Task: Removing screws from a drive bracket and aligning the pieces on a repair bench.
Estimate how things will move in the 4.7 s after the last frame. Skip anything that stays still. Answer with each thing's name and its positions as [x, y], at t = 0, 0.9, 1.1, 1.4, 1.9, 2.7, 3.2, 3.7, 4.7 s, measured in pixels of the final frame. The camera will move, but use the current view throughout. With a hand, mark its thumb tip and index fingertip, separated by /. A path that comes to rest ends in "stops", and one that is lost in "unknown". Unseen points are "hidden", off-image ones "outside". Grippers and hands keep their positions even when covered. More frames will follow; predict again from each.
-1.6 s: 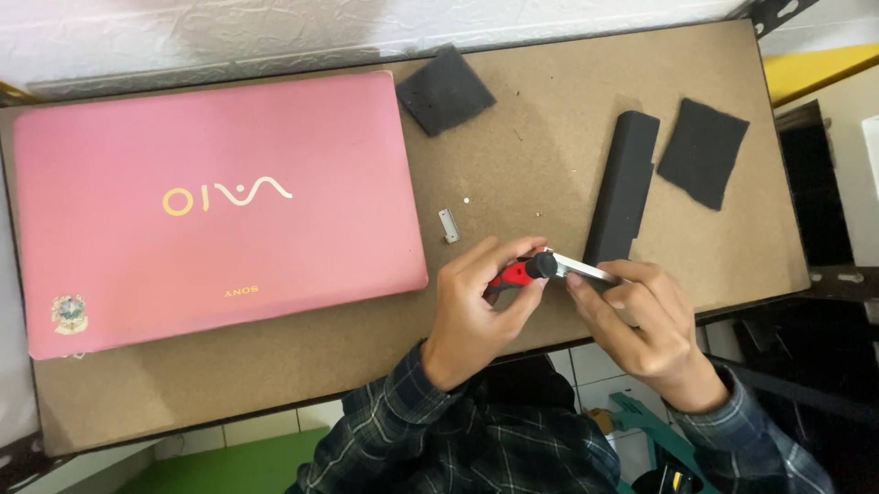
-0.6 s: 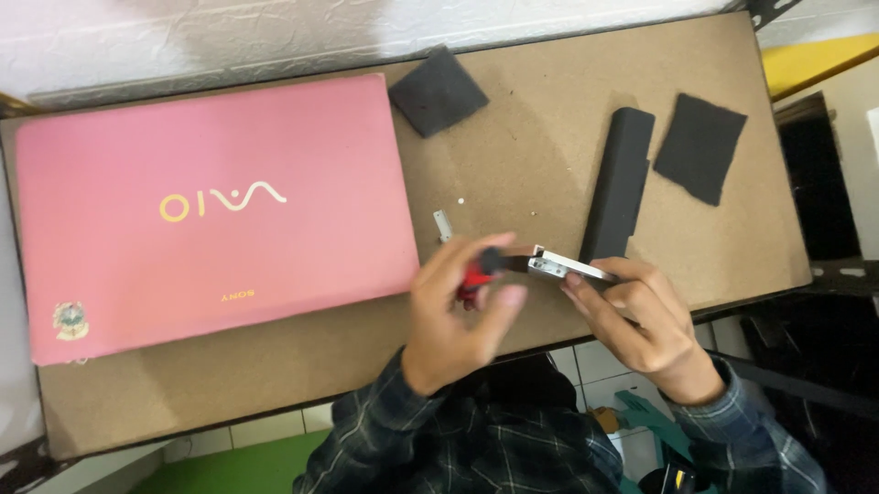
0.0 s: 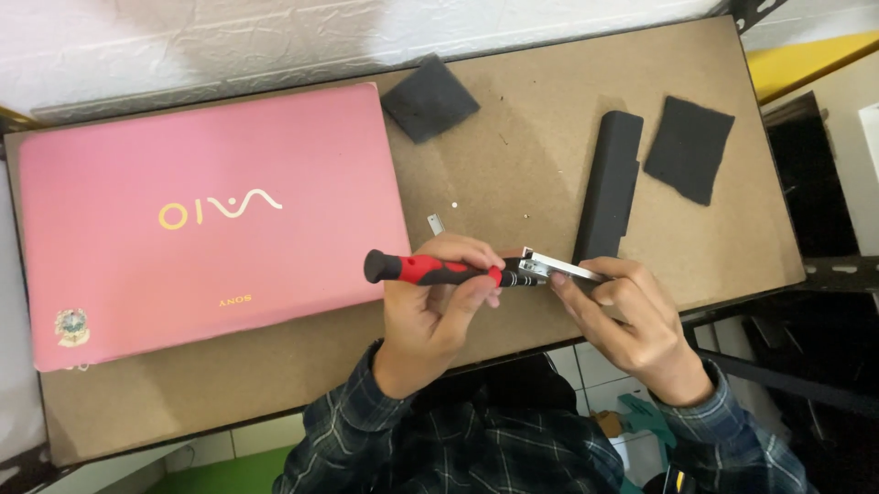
red and black screwdriver: [453, 273] [467, 272] [469, 274] [475, 280] [543, 272] [588, 246] [608, 261] [611, 240] [599, 237]
slim silver drive with bracket: [562, 269] [562, 269] [562, 270] [562, 270] [576, 273] [588, 270] [593, 279] [595, 277] [598, 273]
left hand: [488, 278]/[485, 264] [512, 272]/[503, 266] [515, 273]/[505, 264] [527, 275]/[514, 266] [572, 289]/[552, 280] [558, 273]/[582, 236] [614, 288]/[599, 260] [618, 271]/[597, 242] [607, 267]/[604, 226]
right hand: [567, 279]/[563, 289] [567, 277]/[561, 290] [567, 277]/[561, 290] [567, 278]/[561, 289] [565, 281]/[573, 286] [564, 278]/[571, 275] [572, 282]/[580, 287] [572, 275]/[580, 280] [569, 276]/[575, 276]

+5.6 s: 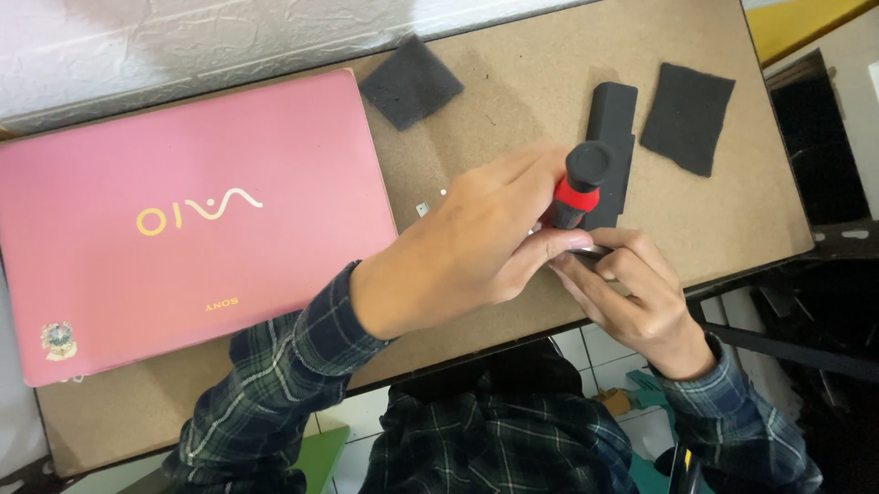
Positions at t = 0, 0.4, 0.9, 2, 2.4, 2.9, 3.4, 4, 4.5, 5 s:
red and black screwdriver: [571, 203] [566, 199] [538, 203] [439, 236] [451, 249] [452, 251] [447, 265] [452, 277] stops
slim silver drive with bracket: [584, 252] [579, 251] [575, 251] [557, 245] [558, 246] [560, 244] [559, 243] [559, 245] stops
left hand: [587, 237]/[567, 210] [583, 233]/[561, 212] [564, 238]/[548, 224] [472, 236]/[431, 231] [477, 244]/[444, 249] [477, 248]/[445, 249] [480, 268]/[446, 253] [491, 285]/[454, 269] [494, 287]/[457, 270] [495, 292]/[458, 272]
right hand: [560, 258]/[562, 253] [557, 254]/[556, 256] [557, 253]/[554, 252] [557, 249]/[558, 262] [555, 273]/[564, 260] [557, 260]/[565, 262] [558, 267]/[570, 271] [549, 285]/[567, 277] [548, 284]/[564, 280] [547, 275]/[560, 278]

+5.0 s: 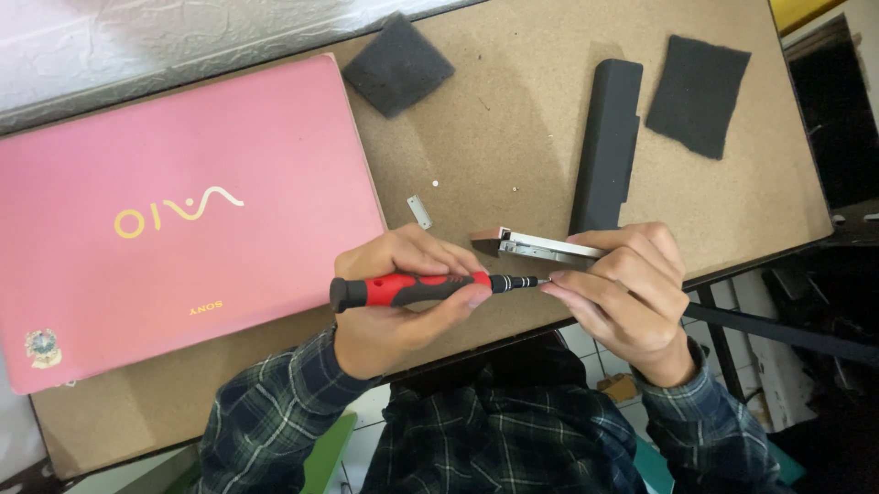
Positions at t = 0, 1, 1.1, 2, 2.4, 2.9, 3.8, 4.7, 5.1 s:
red and black screwdriver: [437, 288] [437, 284] [437, 283] [414, 232] [415, 254] [439, 266] [453, 256] [486, 276] [489, 282]
left hand: [483, 296]/[441, 277] [486, 295]/[445, 276] [483, 292]/[443, 276] [432, 238]/[419, 221] [458, 267]/[446, 239] [486, 271]/[473, 249] [502, 264]/[486, 237] [528, 274]/[524, 259] [531, 275]/[532, 265]
right hand: [540, 275]/[555, 278] [538, 273]/[556, 275] [537, 273]/[555, 275] [552, 256]/[571, 235] [550, 254]/[564, 232] [552, 250]/[567, 225] [553, 254]/[566, 225] [563, 259]/[559, 253] [562, 256]/[556, 263]

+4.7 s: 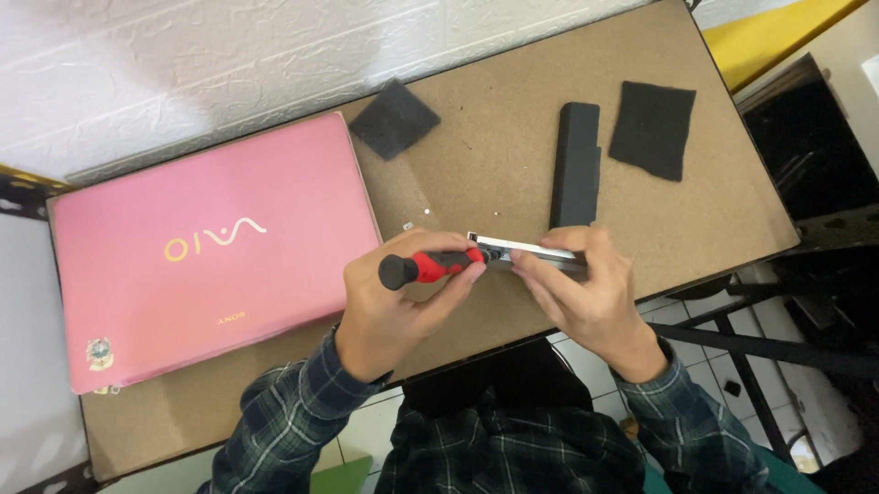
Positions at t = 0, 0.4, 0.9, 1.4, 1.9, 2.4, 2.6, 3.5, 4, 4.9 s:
red and black screwdriver: [444, 263] [445, 267] [441, 267] [440, 263] [478, 250] [478, 232] [486, 237] [502, 216] [493, 213] [492, 222]
left hand: [478, 262]/[471, 248] [481, 263]/[475, 250] [476, 266]/[469, 250] [472, 265]/[469, 248] [499, 261]/[490, 257] [501, 254]/[494, 251] [524, 260]/[510, 249] [508, 247]/[512, 228] [511, 236]/[516, 192] [503, 241]/[512, 213]

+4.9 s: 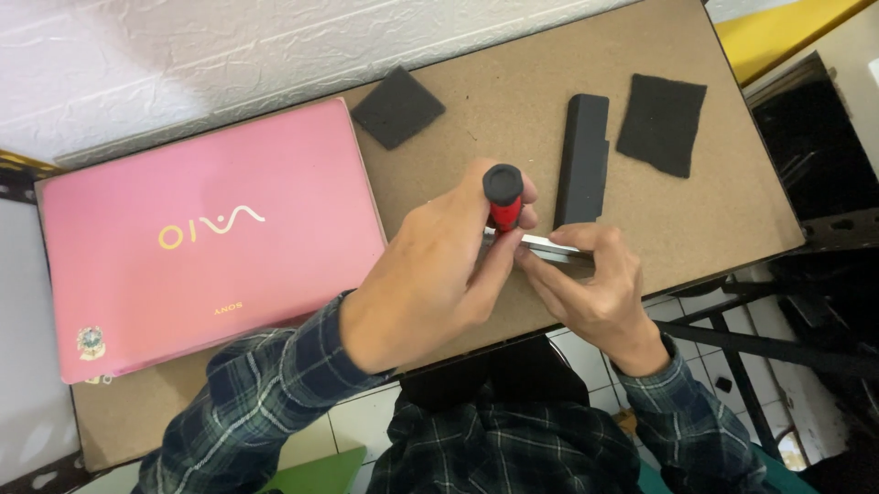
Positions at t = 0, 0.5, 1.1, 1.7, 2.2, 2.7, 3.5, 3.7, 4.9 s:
red and black screwdriver: [504, 213] [487, 212] [495, 221] [494, 225] [490, 224] [497, 234] [488, 236] [505, 235] [512, 243]
left hand: [515, 232]/[526, 204] [501, 230]/[510, 202] [506, 228]/[517, 210] [506, 232]/[512, 209] [507, 232]/[509, 198] [521, 242]/[518, 198] [502, 249]/[511, 228] [529, 238]/[522, 233] [530, 250]/[531, 199]

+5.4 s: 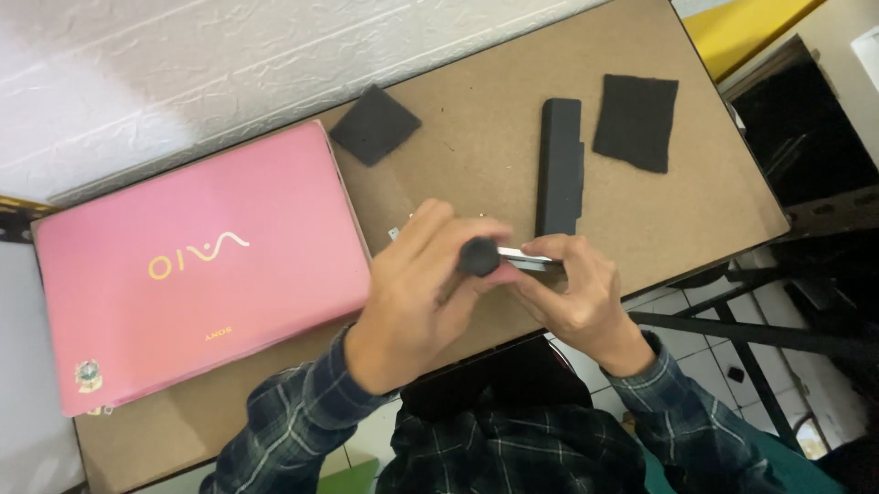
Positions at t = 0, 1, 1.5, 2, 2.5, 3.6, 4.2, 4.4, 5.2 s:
red and black screwdriver: [482, 259] [473, 247] [484, 272] [517, 301] [515, 303] [487, 256] [498, 279] [494, 257] [523, 302]
slim silver drive with bracket: [519, 258] [514, 262] [522, 262] [540, 263] [505, 248] [520, 264] [528, 257] [523, 268] [515, 256]
left hand: [517, 269]/[506, 238] [485, 258]/[496, 236] [504, 278]/[507, 259] [525, 288]/[513, 288] [487, 286]/[534, 282] [501, 275]/[512, 245] [502, 275]/[510, 254] [496, 263]/[510, 244] [509, 283]/[517, 268]
right hand: [502, 271]/[500, 261] [502, 268]/[500, 264] [500, 270]/[496, 263] [514, 278]/[533, 253] [514, 264]/[525, 253] [502, 271]/[509, 271] [504, 264]/[508, 265] [503, 269]/[509, 272] [515, 271]/[527, 253]

